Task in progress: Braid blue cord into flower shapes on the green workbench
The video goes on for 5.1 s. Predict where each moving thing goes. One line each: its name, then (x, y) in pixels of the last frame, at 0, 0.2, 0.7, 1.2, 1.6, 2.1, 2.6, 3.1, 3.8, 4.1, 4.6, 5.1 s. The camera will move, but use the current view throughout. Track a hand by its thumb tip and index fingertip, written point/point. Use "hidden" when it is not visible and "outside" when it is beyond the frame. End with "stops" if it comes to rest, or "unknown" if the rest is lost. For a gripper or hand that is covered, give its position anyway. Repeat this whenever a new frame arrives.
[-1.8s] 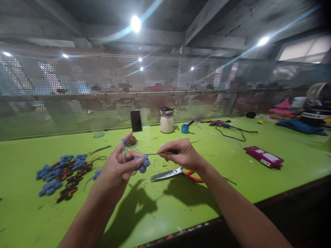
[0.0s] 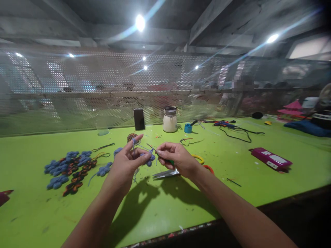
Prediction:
blue crocheted cord flower: (150, 159) (149, 163) (150, 155) (149, 158) (149, 159) (150, 163) (150, 164) (150, 163) (146, 151) (146, 154) (141, 156) (147, 157)
left hand: (153, 155)/(143, 135) (155, 159)/(143, 134) (156, 158)/(147, 135) (151, 154)/(148, 141) (149, 156)/(150, 144) (151, 158)/(153, 147) (152, 159)/(153, 148) (154, 158)/(154, 148) (150, 153)/(147, 140) (146, 153)/(143, 139) (141, 153)/(139, 147) (148, 155)/(144, 136)
right hand: (158, 152)/(158, 154) (156, 157)/(157, 158) (155, 152)/(151, 147) (157, 151)/(152, 145) (161, 155)/(154, 151) (168, 160)/(156, 159) (169, 161)/(155, 159) (169, 161)/(155, 158) (154, 154)/(149, 150) (157, 156)/(149, 151) (163, 158)/(148, 153) (157, 156)/(150, 151)

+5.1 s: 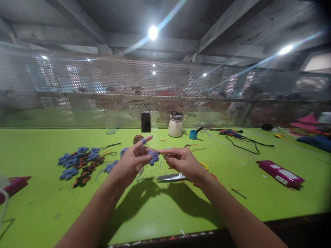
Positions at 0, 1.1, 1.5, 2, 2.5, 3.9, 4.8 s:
right hand: (164, 158)/(156, 152) (162, 154)/(158, 149) (160, 155)/(156, 151) (164, 156)/(160, 152) (165, 156)/(162, 154) (165, 159)/(161, 158) (161, 156)/(159, 155)

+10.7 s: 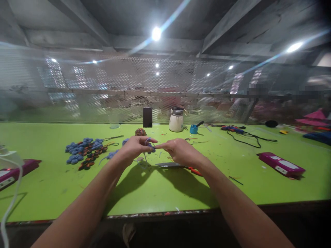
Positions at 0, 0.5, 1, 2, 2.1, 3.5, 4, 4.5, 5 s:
blue crocheted cord flower: (151, 147) (151, 138) (148, 142) (149, 145) (149, 145) (150, 148) (152, 144) (151, 142) (149, 141)
green-handled crochet hook: (164, 147) (161, 146) (160, 144) (160, 144) (160, 144) (160, 146) (160, 146) (163, 139) (165, 139)
left hand: (156, 150)/(157, 143) (156, 139)/(156, 130) (152, 143)/(152, 136) (151, 148)/(156, 135) (151, 147)/(155, 132) (156, 147)/(156, 135) (154, 140)/(153, 129) (151, 138)/(152, 130) (149, 138)/(150, 130)
right hand: (170, 151)/(155, 147) (157, 142)/(154, 136) (163, 146)/(153, 139) (159, 147)/(152, 141) (159, 147)/(153, 141) (158, 149)/(153, 144) (158, 142)/(157, 140) (163, 142)/(159, 139) (163, 142)/(160, 140)

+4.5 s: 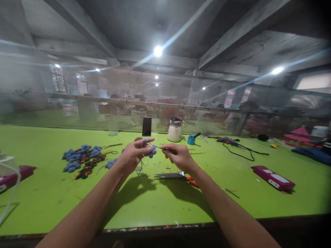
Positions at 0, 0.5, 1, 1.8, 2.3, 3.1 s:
blue crocheted cord flower: (152, 152) (151, 151) (152, 151) (155, 155) (155, 158) (154, 164)
green-handled crochet hook: (164, 149) (166, 150) (164, 153) (163, 153) (164, 157) (160, 163)
left hand: (153, 148)/(154, 140) (151, 148)/(152, 140) (153, 149)/(152, 145) (159, 154)/(151, 137) (159, 159)/(151, 137) (159, 158)/(151, 142)
right hand: (163, 152)/(160, 149) (164, 152)/(161, 150) (163, 153)/(160, 151) (161, 154)/(156, 146) (160, 156)/(155, 151) (155, 159)/(154, 158)

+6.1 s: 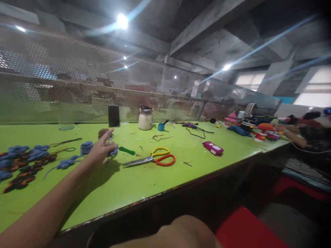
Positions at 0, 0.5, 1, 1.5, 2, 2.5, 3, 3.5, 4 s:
blue crocheted cord flower: (113, 151) (114, 152) (117, 149) (118, 152) (125, 150) (127, 151) (128, 149) (128, 152) (128, 152)
green-handled crochet hook: (122, 149) (123, 149) (126, 147) (127, 148) (134, 147) (134, 149) (139, 150) (138, 150) (138, 152)
left hand: (121, 147)/(116, 130) (122, 145)/(116, 130) (122, 144)/(117, 128) (126, 144)/(121, 126) (129, 147)/(122, 128) (130, 151)/(123, 127) (128, 148)/(126, 132) (130, 152)/(129, 133) (128, 151)/(130, 136)

